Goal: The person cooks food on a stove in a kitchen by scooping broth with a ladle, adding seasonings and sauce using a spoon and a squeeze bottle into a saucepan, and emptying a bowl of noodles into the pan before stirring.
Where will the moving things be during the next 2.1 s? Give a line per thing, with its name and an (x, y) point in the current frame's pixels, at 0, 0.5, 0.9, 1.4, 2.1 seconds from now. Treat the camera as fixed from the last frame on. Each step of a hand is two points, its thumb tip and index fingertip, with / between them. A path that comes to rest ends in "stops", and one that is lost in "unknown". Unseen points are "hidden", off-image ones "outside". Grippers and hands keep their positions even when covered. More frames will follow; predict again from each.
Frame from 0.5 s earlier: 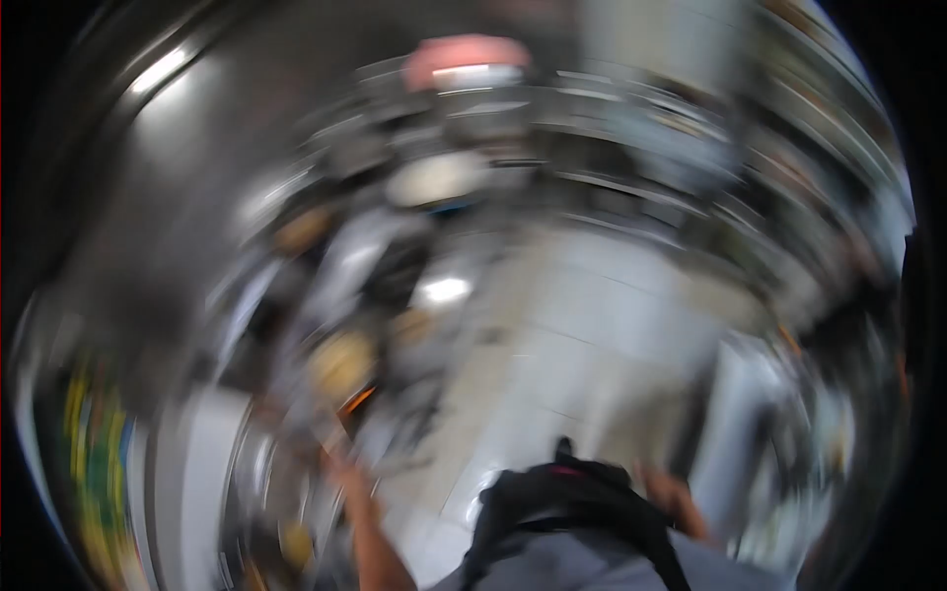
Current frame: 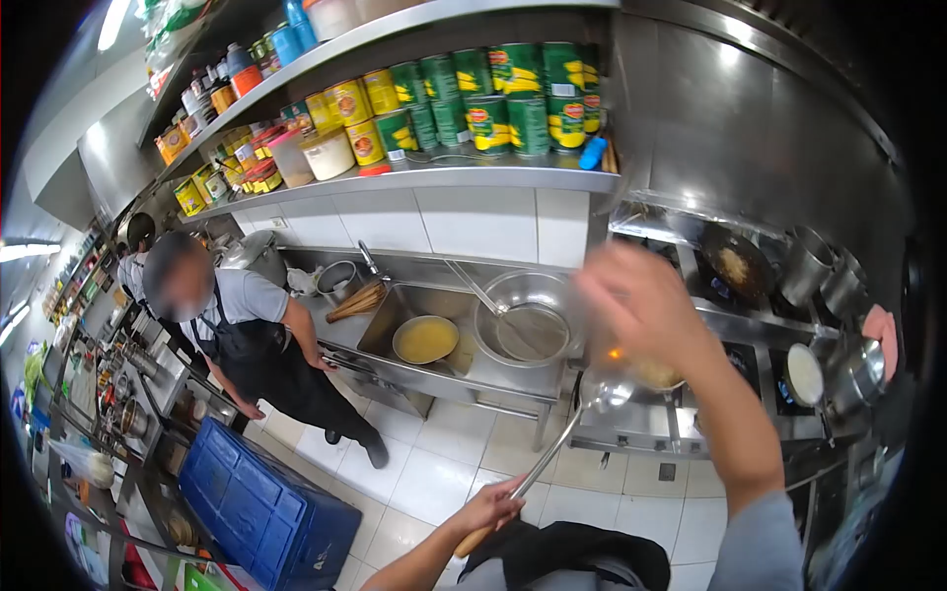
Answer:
long steel ladle with wooden handle: (553, 451) (477, 442) (553, 386) (645, 367) (646, 386)
small metal spoon: (448, 157) (422, 158) (532, 226) (724, 484) hidden
left hand: (524, 499)/(529, 471) (449, 502)/(450, 475) (521, 431)/(528, 403) (639, 390)/(641, 378) (635, 415)/(630, 395)
right hand: (595, 287)/(594, 276) (446, 151)/(446, 148) (582, 255)/(589, 269) (705, 499)/(696, 510) (655, 427)/(663, 424)

